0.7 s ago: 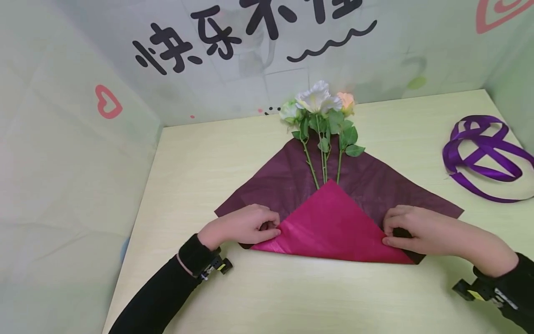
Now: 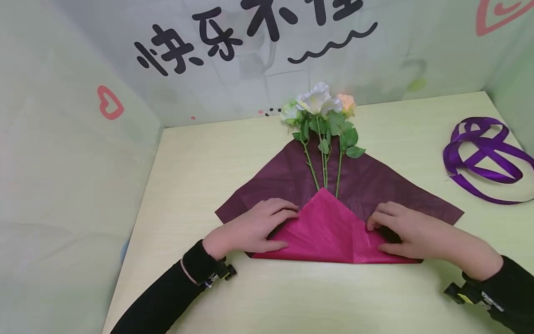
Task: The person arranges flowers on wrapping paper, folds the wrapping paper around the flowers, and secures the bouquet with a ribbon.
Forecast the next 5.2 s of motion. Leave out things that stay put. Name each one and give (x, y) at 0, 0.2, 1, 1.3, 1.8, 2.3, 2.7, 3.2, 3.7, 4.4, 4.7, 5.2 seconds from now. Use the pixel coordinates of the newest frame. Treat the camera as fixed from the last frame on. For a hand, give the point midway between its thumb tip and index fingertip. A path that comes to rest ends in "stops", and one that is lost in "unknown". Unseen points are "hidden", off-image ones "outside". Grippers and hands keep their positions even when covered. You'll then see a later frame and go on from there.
burgundy wrapping paper: (334, 210) (334, 210) (334, 210) (334, 210) (334, 210) (334, 210) (333, 210) (334, 210) (334, 208) (338, 206) (344, 205) (348, 203)
left hand: (289, 228) (296, 230) (278, 236) (271, 235) unknown
right hand: (365, 237) (350, 238) (366, 242) (381, 238) (383, 237) (372, 240) (322, 240) (321, 240) (321, 240) (320, 242) (311, 240) (324, 237)

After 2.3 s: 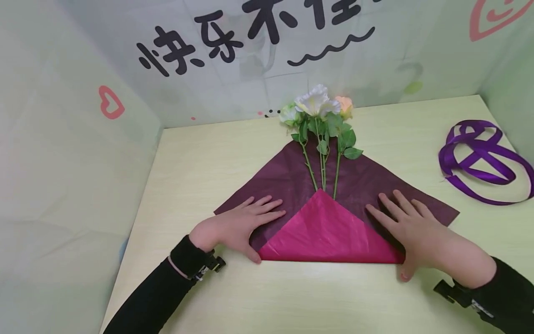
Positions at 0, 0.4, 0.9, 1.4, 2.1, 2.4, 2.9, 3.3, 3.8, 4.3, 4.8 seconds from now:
burgundy wrapping paper: (332, 210) (331, 210) (332, 210) (332, 208) (336, 206) (342, 205) (346, 202) (350, 202) stops
left hand: (271, 233) (280, 237) (279, 240) (279, 236) (270, 223) (290, 213) (312, 198) (299, 207) (311, 213) (316, 218) (316, 214)
right hand: (370, 239) (320, 239) (319, 239) (319, 239) (318, 242) (310, 239) (322, 237) (332, 241) (341, 251) (357, 240) (331, 234)

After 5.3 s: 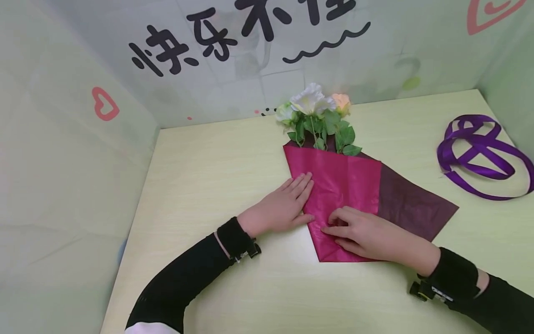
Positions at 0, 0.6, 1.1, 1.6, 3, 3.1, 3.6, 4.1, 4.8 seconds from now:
left hand: (308, 198) (299, 176) (300, 183) (291, 167) (300, 199) (299, 200) (293, 174) (305, 198) unknown
right hand: (325, 235) (324, 220) (324, 220) (323, 220) (320, 218) (320, 219) (319, 220) (320, 219) (351, 211)

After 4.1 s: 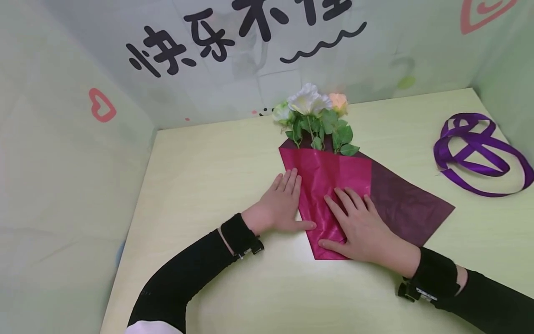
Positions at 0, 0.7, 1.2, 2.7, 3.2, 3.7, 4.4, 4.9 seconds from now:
burgundy wrapping paper: (347, 199) (348, 201) (348, 200) (352, 199) (351, 198) (343, 195) (319, 195) (315, 196)
right hand: (319, 218) (349, 210) (350, 209) unknown

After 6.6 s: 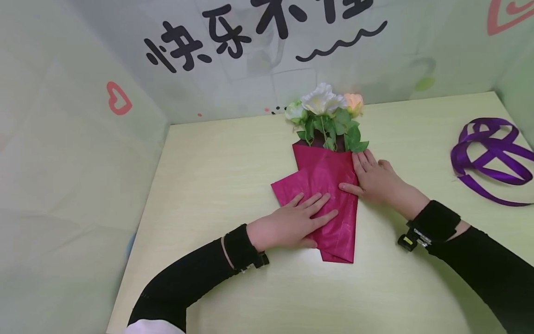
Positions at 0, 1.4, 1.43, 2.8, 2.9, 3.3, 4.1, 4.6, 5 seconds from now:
right hand: (341, 172) (340, 172) (340, 171) (333, 228) (332, 229) unknown

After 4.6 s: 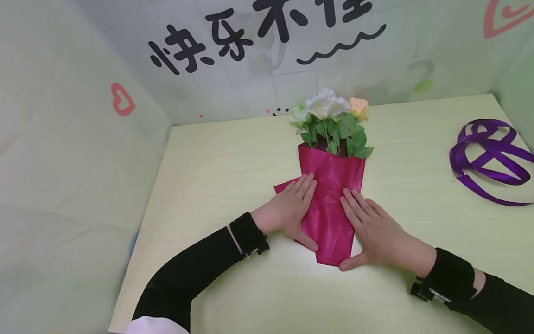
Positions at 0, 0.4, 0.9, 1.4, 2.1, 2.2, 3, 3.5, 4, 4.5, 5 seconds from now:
left hand: (313, 212) (312, 213) (303, 210) (296, 208) (311, 215) (310, 215) (310, 214) (311, 212) (312, 210) (316, 216) (310, 219)
right hand: (332, 230) (333, 230) (335, 228) (336, 218) (346, 199) (345, 200) (336, 200) (327, 201) (325, 197) stops

